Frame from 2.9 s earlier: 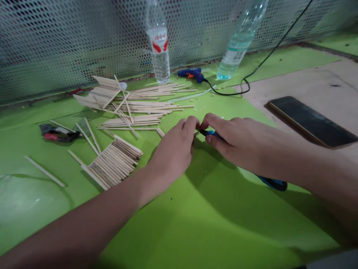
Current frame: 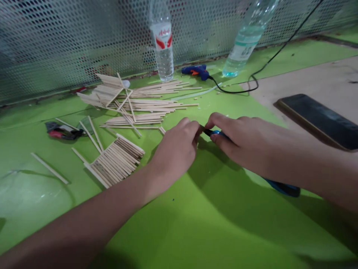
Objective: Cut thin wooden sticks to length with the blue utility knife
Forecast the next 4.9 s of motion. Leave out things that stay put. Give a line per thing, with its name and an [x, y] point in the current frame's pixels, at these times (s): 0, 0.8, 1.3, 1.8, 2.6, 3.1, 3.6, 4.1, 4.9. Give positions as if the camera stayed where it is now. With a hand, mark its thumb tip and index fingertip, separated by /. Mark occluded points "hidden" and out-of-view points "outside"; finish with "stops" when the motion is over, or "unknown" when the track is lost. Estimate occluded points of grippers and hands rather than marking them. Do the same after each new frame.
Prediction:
blue utility knife: [249, 161] [249, 159] [259, 163] [240, 158] [253, 161] [250, 162] [231, 154] [240, 156] [242, 163]
thin wooden stick: hidden hidden [201, 135] [199, 131] [200, 133] [198, 129] [196, 128] [198, 130] [200, 130]
left hand: [193, 137]/[200, 141] [192, 137]/[199, 140] [192, 139]/[199, 141] [191, 133]/[197, 139] [191, 133]/[197, 138] [192, 128]/[196, 139] [191, 128]/[195, 138] stops

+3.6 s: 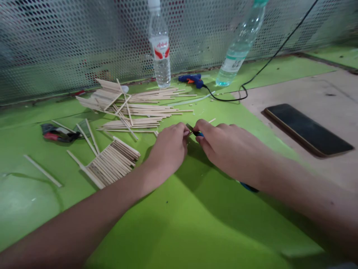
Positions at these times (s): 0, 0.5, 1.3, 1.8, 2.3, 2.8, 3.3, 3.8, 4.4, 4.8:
blue utility knife: [223, 158] [232, 160] [233, 166] [237, 174] [230, 167] [226, 165] [224, 164] [225, 163] [226, 162] [229, 169]
right hand: [206, 139]/[200, 134] [205, 136]/[200, 131] [209, 144]/[204, 134] [210, 152]/[203, 135] [209, 146]/[203, 131] stops

